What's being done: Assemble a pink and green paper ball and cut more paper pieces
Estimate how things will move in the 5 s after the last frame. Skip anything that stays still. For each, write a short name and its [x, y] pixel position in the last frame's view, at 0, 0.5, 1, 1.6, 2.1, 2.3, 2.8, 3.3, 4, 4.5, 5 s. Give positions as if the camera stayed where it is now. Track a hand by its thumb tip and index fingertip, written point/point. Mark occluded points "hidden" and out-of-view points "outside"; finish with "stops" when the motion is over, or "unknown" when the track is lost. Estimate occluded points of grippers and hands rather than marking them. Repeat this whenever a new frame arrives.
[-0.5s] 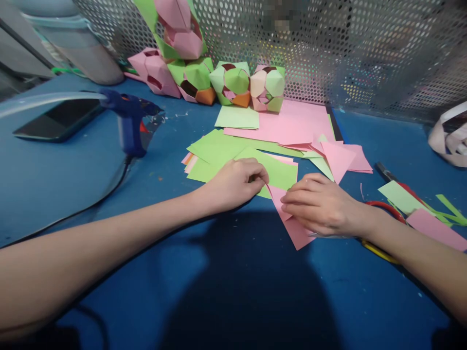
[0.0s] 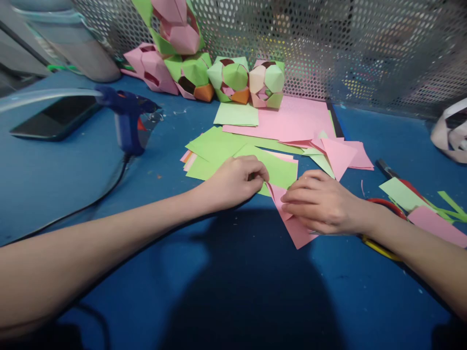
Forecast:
folded pink paper piece: [293, 215] [293, 216] [293, 216] [293, 215] [292, 216] [292, 217] [292, 217] [299, 218] [297, 214] [294, 238] [290, 235]
left hand: [258, 180]/[267, 183] [274, 181]/[270, 187] [269, 182]/[270, 187] [270, 183]/[271, 187] [270, 183]/[270, 186] [270, 184]/[271, 187] [270, 184]/[271, 187] [269, 185]/[269, 188] [258, 194]/[261, 198] [259, 202]/[262, 208] [259, 201]/[262, 208]
right hand: [296, 214]/[283, 214] [297, 215]/[283, 213] [297, 215]/[284, 214] [297, 215]/[284, 214] [295, 214]/[284, 214] [295, 215]/[284, 215] [295, 214]/[284, 214] [335, 238]/[323, 215] [307, 203]/[292, 191] [293, 226]/[279, 222] [289, 240]/[275, 235]

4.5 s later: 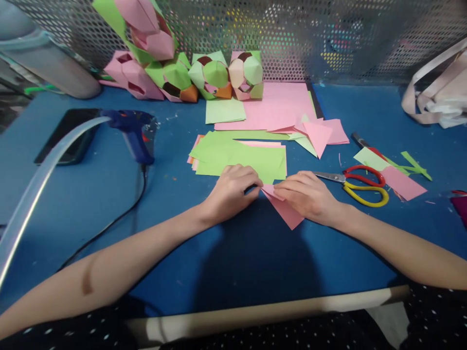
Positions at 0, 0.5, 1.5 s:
right hand: [285, 197]/[274, 196] [283, 207]/[273, 206] [285, 216]/[276, 209]

